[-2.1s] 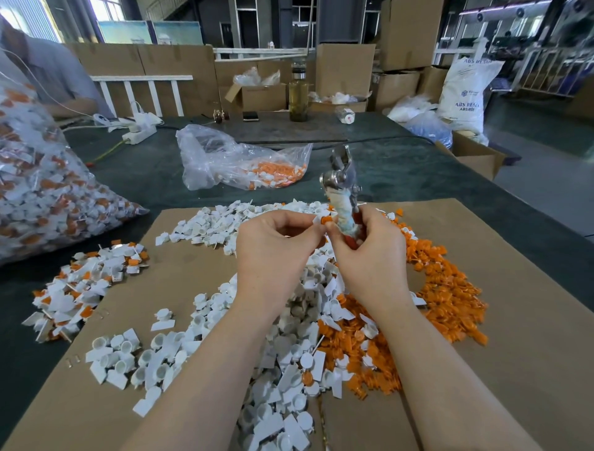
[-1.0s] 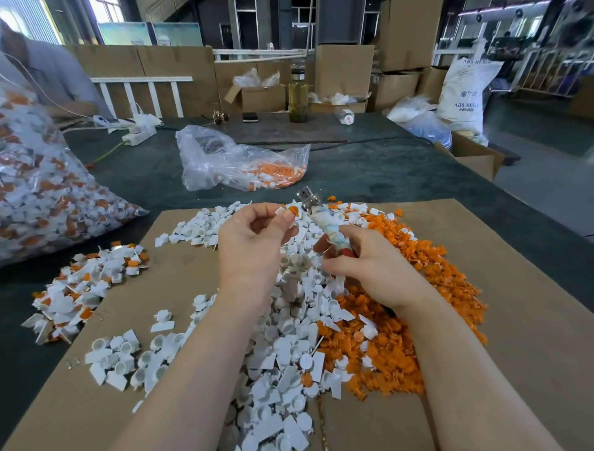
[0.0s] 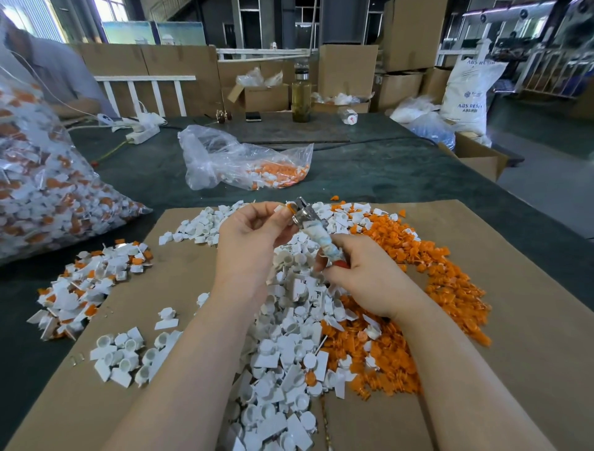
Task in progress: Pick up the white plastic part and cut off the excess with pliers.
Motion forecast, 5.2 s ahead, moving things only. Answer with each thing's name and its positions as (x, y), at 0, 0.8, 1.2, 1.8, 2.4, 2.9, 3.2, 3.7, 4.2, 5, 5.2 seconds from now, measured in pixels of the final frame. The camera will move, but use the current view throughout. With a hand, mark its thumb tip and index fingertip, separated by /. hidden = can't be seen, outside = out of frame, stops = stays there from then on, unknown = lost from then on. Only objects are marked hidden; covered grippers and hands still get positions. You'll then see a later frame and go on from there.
metal pliers with taped handle: (316, 232) (369, 219) (364, 236) (360, 242) (359, 240) (360, 193) (354, 195) (353, 203) (367, 198) (354, 195) (353, 194)
white plastic part: hidden hidden hidden (248, 271) (261, 252) (315, 247) (319, 241) (319, 236) (319, 236) (309, 227) (309, 229)
left hand: (286, 212)/(288, 211) (110, 250)/(151, 254) (183, 221)/(183, 223) (255, 275)/(252, 269) (270, 234)/(259, 254) (318, 247)/(321, 240) (335, 245)/(333, 236) (328, 242)/(325, 231) (325, 241)/(327, 228) (318, 237)/(310, 234) (317, 239)/(309, 237)
right hand: (319, 265)/(320, 267) (368, 245)/(376, 254) (376, 261)/(384, 261) (370, 267)/(383, 259) (369, 261)/(382, 263) (332, 222)/(342, 222) (321, 224)/(335, 224) (330, 226)/(333, 235) (325, 232)/(343, 231) (325, 223)/(340, 213) (324, 223)/(340, 215)

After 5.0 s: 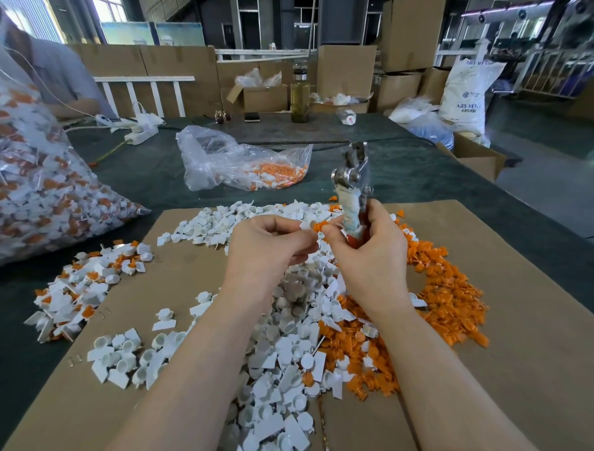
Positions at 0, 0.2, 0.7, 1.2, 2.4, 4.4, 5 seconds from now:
metal pliers with taped handle: (352, 194) (351, 194) (350, 194) (342, 197) (324, 230) (355, 246) (353, 244)
white plastic part: (307, 227) (307, 229) (311, 227) (312, 230) (285, 209) hidden hidden
small orange plastic insert: (318, 226) (317, 227) (320, 226) (318, 229) (295, 209) hidden hidden
left hand: (316, 237)/(308, 234) (315, 239)/(307, 237) (317, 237)/(313, 235) (316, 235)/(315, 239) (290, 213)/(289, 214) (173, 224)/(175, 226) (240, 270)/(243, 268)
right hand: (322, 223)/(338, 213) (321, 223)/(338, 215) (321, 224)/(339, 218) (317, 228)/(335, 222) (324, 271)/(320, 263) (368, 269)/(375, 268) (361, 261)/(373, 267)

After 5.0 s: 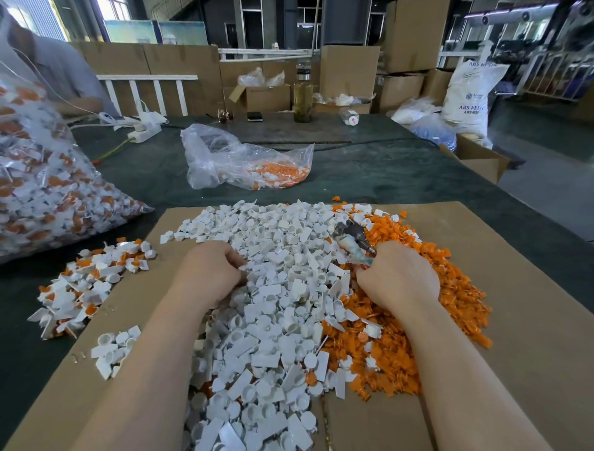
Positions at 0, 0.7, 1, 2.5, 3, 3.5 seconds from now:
metal pliers with taped handle: (355, 245) (351, 205) (339, 204) (344, 200) (333, 204) (325, 225)
white plastic part: (243, 269) (296, 234) (299, 229) (319, 229) (310, 230) (289, 212)
small orange plastic insert: hidden (330, 239) (318, 234) (327, 230) (319, 232) (298, 213)
left hand: (242, 270)/(245, 267) (294, 226)/(294, 226) (300, 230)/(295, 223) (322, 231)/(325, 230) (318, 227)/(312, 228) (293, 218)/(290, 216)
right hand: (362, 262)/(375, 269) (332, 230)/(340, 230) (321, 232)/(328, 220) (323, 231)/(340, 219) (329, 243)/(329, 225) (326, 265)/(326, 257)

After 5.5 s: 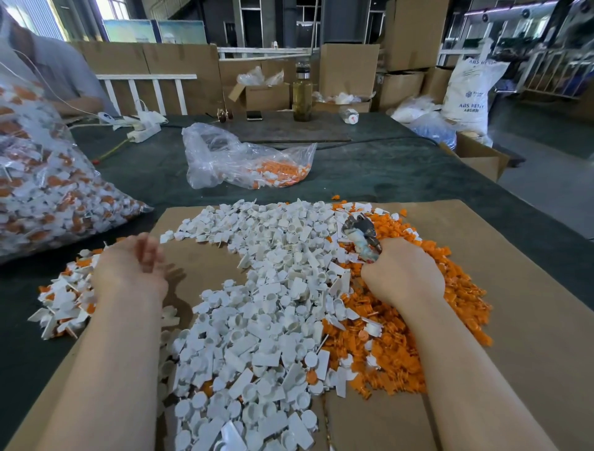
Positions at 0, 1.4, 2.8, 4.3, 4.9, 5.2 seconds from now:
metal pliers with taped handle: (363, 238) (359, 219) (346, 205) (338, 210) (341, 204) (325, 226)
white plastic part: hidden (301, 234) (315, 224) (301, 221) (314, 228) (286, 214)
small orange plastic insert: hidden (344, 245) (326, 224) (310, 223) (320, 229) (298, 215)
left hand: (134, 234)/(139, 227) (307, 238)/(303, 232) (321, 229)/(316, 226) (307, 220)/(302, 221) (318, 227)/(317, 230) (294, 216)/(290, 213)
right hand: (374, 264)/(379, 264) (349, 245)/(358, 253) (327, 228)/(339, 228) (320, 236)/(324, 240) (321, 229)/(326, 237) (311, 258)/(320, 256)

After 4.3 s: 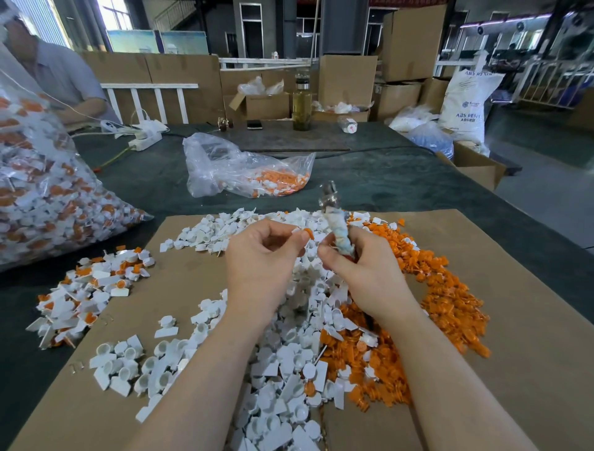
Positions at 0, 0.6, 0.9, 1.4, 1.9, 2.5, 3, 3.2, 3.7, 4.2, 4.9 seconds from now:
metal pliers with taped handle: (336, 220) (339, 215) (323, 236) (318, 245) (317, 245) (361, 226) (356, 247) (350, 256) (353, 258) (363, 231) (353, 216)
white plastic part: (300, 232) (312, 239) (285, 225) (284, 221) (283, 221) hidden hidden hidden hidden hidden hidden
small orange plastic insert: (308, 233) (318, 240) (296, 226) (293, 223) (293, 223) hidden hidden hidden hidden hidden hidden
white plastic part: hidden hidden hidden hidden hidden hidden hidden hidden hidden (254, 273) (295, 243)
left hand: (306, 231)/(300, 231) (316, 237)/(315, 240) (292, 226)/(289, 224) (290, 224)/(288, 221) (291, 224)/(290, 222) (133, 266)/(147, 260) (140, 248)/(142, 239) (231, 239)/(227, 237) (262, 288)/(255, 276) (254, 273)/(254, 272) (283, 243)/(293, 235)
right hand: (318, 246)/(322, 250) (320, 239)/(324, 247) (310, 268)/(318, 266) (309, 279)/(314, 275) (319, 277)/(319, 277) (356, 250)/(364, 254) (361, 271)/(370, 274) (355, 274)/(364, 278) (360, 278)/(366, 277) (351, 256)/(356, 255) (336, 240)/(337, 234)

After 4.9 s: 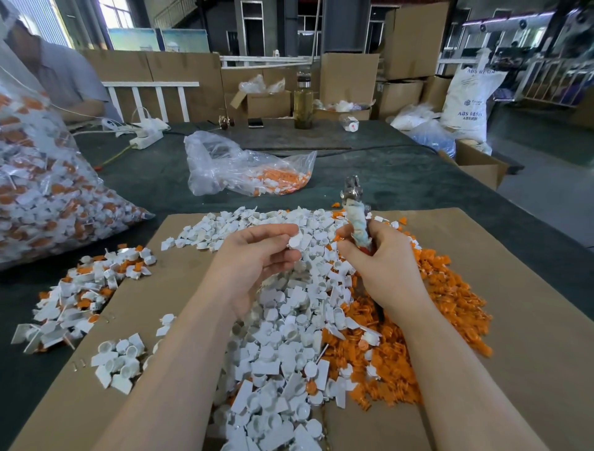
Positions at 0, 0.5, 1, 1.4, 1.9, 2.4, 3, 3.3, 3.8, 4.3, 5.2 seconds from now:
metal pliers with taped handle: (355, 214) (355, 211) (349, 211) (343, 213) (344, 212) (340, 214) (341, 214) (333, 229) (322, 242) (320, 242) (337, 236)
white plastic part: (297, 241) (294, 233) (296, 243) (308, 239) (316, 238) (316, 238) (300, 227) (293, 223) (288, 218) (286, 218) hidden
small orange plastic insert: (338, 239) (330, 237) (323, 239) (320, 241) (324, 240) (325, 240) (311, 229) (304, 224) (298, 221) (297, 221) hidden
left hand: (285, 241)/(295, 233) (289, 237)/(296, 234) (291, 225)/(294, 238) (314, 243)/(311, 236) (319, 243)/(322, 239) (322, 239)/(325, 234) (308, 232)/(304, 226) (299, 227)/(296, 221) (295, 224)/(292, 217) (295, 224)/(292, 218) (132, 263)/(140, 253)
right hand: (338, 238)/(340, 232) (331, 236)/(338, 233) (326, 238)/(331, 231) (323, 240)/(330, 225) (322, 242)/(335, 227) (325, 243)/(331, 228) (327, 244)/(328, 233) (323, 261)/(325, 254) (319, 275)/(315, 269) (325, 274)/(318, 271) (333, 262)/(346, 260)

